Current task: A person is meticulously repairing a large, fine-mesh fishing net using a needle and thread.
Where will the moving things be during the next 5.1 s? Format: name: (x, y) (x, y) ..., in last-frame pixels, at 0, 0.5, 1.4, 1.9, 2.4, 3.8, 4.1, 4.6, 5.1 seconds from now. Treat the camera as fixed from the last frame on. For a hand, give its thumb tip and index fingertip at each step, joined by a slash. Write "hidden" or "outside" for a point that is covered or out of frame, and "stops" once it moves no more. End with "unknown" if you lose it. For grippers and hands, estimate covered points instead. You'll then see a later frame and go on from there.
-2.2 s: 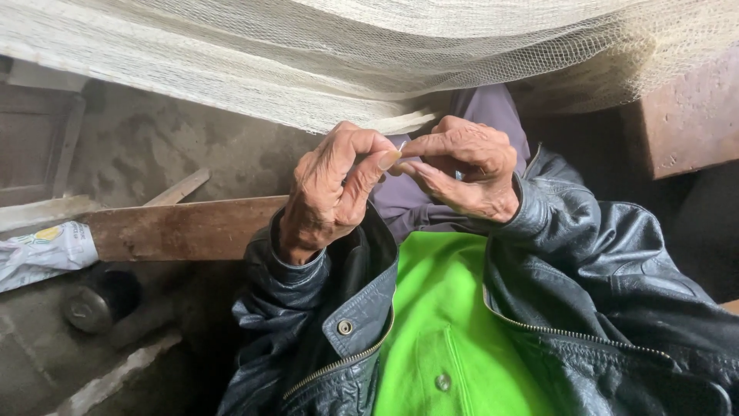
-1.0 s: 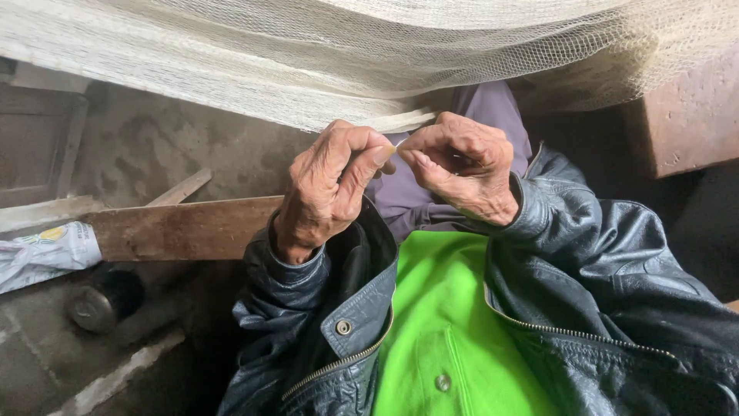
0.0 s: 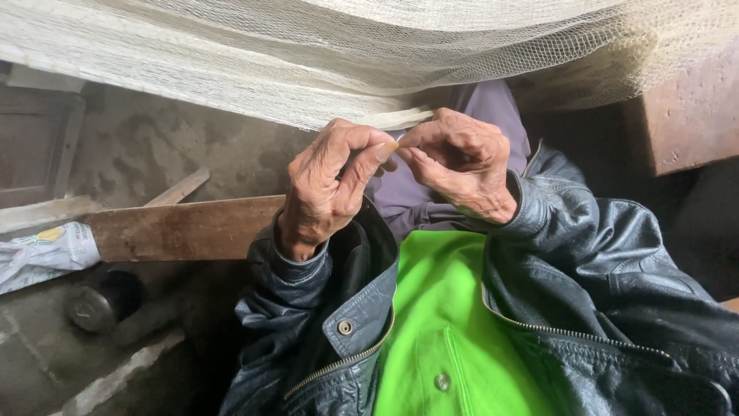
white thread: (398, 138) (398, 139) (392, 138) (391, 137) (385, 142) (367, 129) (377, 132) (390, 140) (405, 151)
left hand: (386, 145)/(390, 146) (383, 149)/(392, 141) (370, 148)/(384, 132) (376, 141)/(382, 130) (370, 144)/(382, 137) (337, 141)/(337, 130) (355, 136)/(364, 125) (374, 143)/(383, 133) (381, 160)/(386, 137)
right hand: (402, 147)/(400, 146) (405, 148)/(402, 148) (406, 145)/(404, 143) (399, 144)/(399, 143) (394, 147)/(392, 144) (401, 146)/(398, 140) (404, 146)/(401, 138) (407, 149)/(407, 143) (442, 179)/(438, 164)

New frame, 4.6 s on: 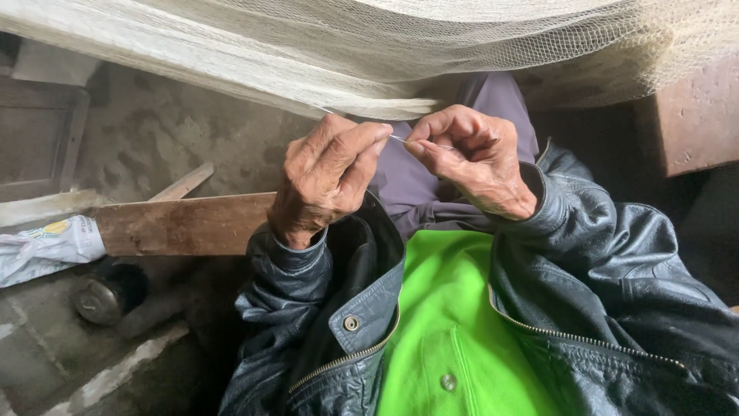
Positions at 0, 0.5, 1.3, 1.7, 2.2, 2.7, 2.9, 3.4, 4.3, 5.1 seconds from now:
cream fine-mesh fishing net: (381, 46) (381, 46) (381, 46) (381, 46) (381, 46) (356, 34) (364, 32) (373, 37) (379, 40) (355, 43)
wooden netting needle: hidden hidden hidden (455, 188) (313, 240) (121, 310) (25, 340) outside (24, 399) hidden
white thread: (396, 138) (411, 148) (438, 136) (410, 106) (239, 155) (212, 172) (205, 192) (181, 229) (151, 240) (264, 181)
left hand: (380, 140)/(389, 130) (387, 157)/(393, 134) (483, 244)/(464, 205) (466, 199)/(456, 170) (279, 209)/(271, 193) (106, 321)/(147, 297) (66, 335)/(90, 319) outside/(56, 397) outside/(29, 378) (195, 176)/(206, 162)
right hand: (413, 147)/(413, 140) (448, 177)/(444, 162) (535, 159)/(511, 152) (512, 136)/(482, 119) (319, 130)/(312, 86) (248, 99)/(259, 96) (270, 97)/(277, 98) (274, 100)/(298, 103) (285, 99)/(304, 102) (285, 125)/(290, 130)

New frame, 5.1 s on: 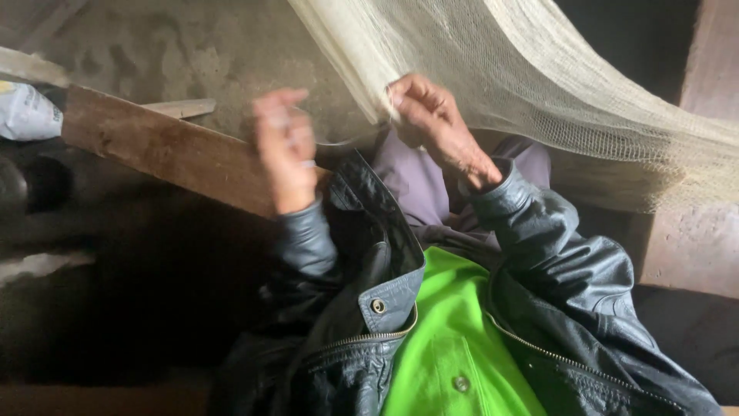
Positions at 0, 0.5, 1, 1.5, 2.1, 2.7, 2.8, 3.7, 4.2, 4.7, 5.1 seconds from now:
cream fine-mesh fishing net: (456, 58) (460, 58) (451, 64) (430, 71) (430, 73) (431, 69) (435, 66) (397, 80) (401, 81) (442, 67) (453, 70)
wooden netting needle: hidden hidden hidden (333, 136) (308, 145) (284, 154) (285, 156) (224, 191) (245, 174) (339, 182) (345, 190)
white thread: (333, 143) hidden hidden hidden hidden hidden hidden hidden hidden (355, 151) (378, 155)
left hand: (273, 108)/(286, 100) (366, 92)/(367, 104) (356, 112)/(356, 105) (323, 113)/(330, 128) (316, 165)/(299, 122) (296, 153)/(284, 141) (286, 144)/(292, 142) (222, 183)/(204, 179) (240, 159)/(246, 159) (376, 157)/(359, 142) (379, 171)/(376, 161)
right hand: (397, 101)/(397, 108) (433, 105)/(431, 101) (435, 113)/(432, 120) (466, 65)/(464, 73) (508, 69)/(479, 77) (458, 109)/(473, 111) (469, 101)/(484, 102) (430, 129)/(433, 96) (406, 127)/(414, 119) (412, 132)/(425, 128) (420, 130)/(427, 121)

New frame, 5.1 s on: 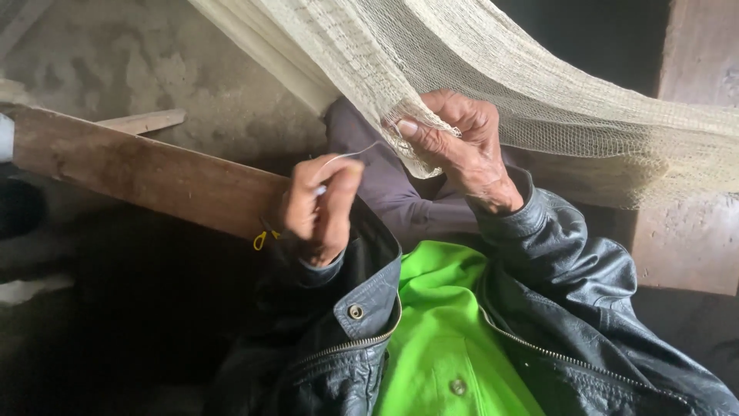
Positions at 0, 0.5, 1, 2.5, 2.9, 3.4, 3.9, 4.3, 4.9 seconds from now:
cream fine-mesh fishing net: (427, 64) (426, 63) (432, 64) (425, 36) (409, 27) (423, 25) (433, 25) (451, 16) (502, 7)
wooden netting needle: (319, 192) (355, 187) (334, 184) (329, 209) (415, 239) (552, 242) (574, 215) (527, 215) (464, 205)
white thread: (352, 154) (357, 151) (361, 148) (388, 152) (460, 185) (554, 132) (572, 126) (570, 150) (503, 163)
left hand: (354, 171)/(351, 161) (390, 160)/(388, 152) (365, 168)/(370, 163) (363, 193)/(361, 193) (452, 229)/(459, 230) (606, 236)/(597, 222) (615, 209)/(613, 197) (581, 211)/(576, 203) (512, 195)/(513, 187)
right hand: (396, 126)/(403, 117) (384, 127)/(396, 118) (391, 138)/(409, 142) (521, 61)/(515, 68) (520, 64)/(523, 65) (553, 74)/(558, 61) (566, 76)/(569, 65) (657, 28)/(646, 32) outside

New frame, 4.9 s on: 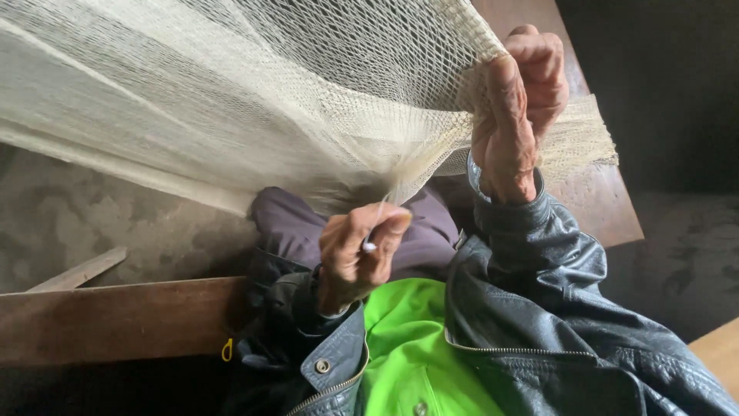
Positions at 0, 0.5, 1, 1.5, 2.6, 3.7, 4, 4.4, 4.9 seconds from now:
cream fine-mesh fishing net: (335, 98) (311, 110) (312, 113) (320, 109) (313, 114) (284, 107) (289, 105) (288, 99) (287, 94)
wooden netting needle: (368, 245) (451, 290) (463, 246) (460, 244) hidden (378, 129) (381, 127) (378, 122) (378, 118)
white thread: (385, 202) (441, 191) (459, 192) (464, 196) (331, 181) (435, 127) (436, 128) (435, 124) (434, 121)
left hand: (401, 225)/(400, 218) (489, 266)/(482, 256) (499, 231)/(493, 229) (495, 232)/(491, 228) (333, 241)/(315, 201) (369, 144)/(364, 127) (362, 140)/(364, 125) (368, 130)/(365, 117) (372, 128)/(363, 116)
right hand: (504, 63)/(506, 58) (420, 150)/(455, 122) (446, 189)/(428, 152) (454, 195)/(445, 176) (434, 123)/(429, 121) (436, 102)/(439, 94) (436, 102)/(435, 96) (433, 99)/(438, 91) (434, 95)/(433, 89)

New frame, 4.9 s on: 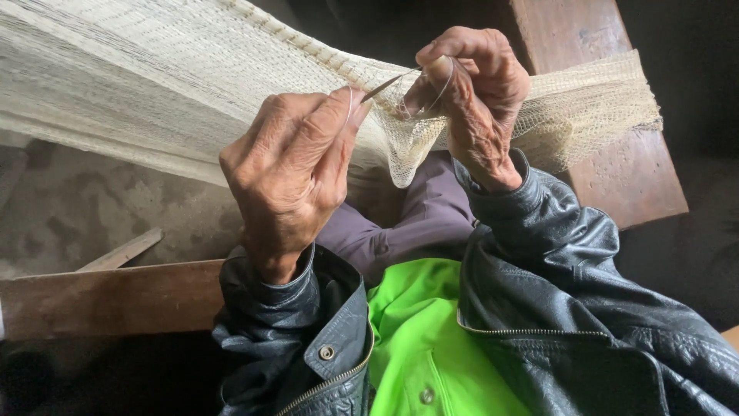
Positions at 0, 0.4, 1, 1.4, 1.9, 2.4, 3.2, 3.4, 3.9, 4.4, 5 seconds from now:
cream fine-mesh fishing net: (277, 72) (281, 70) (271, 72) (257, 83) (276, 90) (270, 102) (273, 110) (274, 108) (288, 106) (298, 109) (318, 109)
wooden netting needle: (373, 92) (373, 93) (373, 108) (401, 103) (324, 166) (257, 222) (339, 171) (324, 180) (282, 203) (272, 200) (259, 208)
white thread: (436, 92) (437, 94) (420, 112) (397, 123) (379, 102) (292, 189) (399, 126) (378, 123) (365, 132) (352, 158) (345, 165)
left hand: (367, 105)/(354, 91) (363, 99)/(356, 92) (372, 115)/(344, 120) (383, 121)/(383, 88) (330, 154)/(317, 164) (160, 230)/(191, 213) (386, 156)/(376, 127) (331, 204)/(339, 154) (334, 168)/(326, 168) (328, 169)/(322, 168) (309, 170)/(311, 169)
right hand: (437, 63)/(437, 56) (436, 65)/(434, 62) (416, 89)/(406, 80) (401, 107)/(381, 95) (377, 85)/(364, 81) (400, 87)/(399, 84) (402, 102)/(406, 94) (407, 100)/(409, 96) (396, 101)/(404, 94) (419, 92)/(417, 84) (403, 93)/(396, 92)

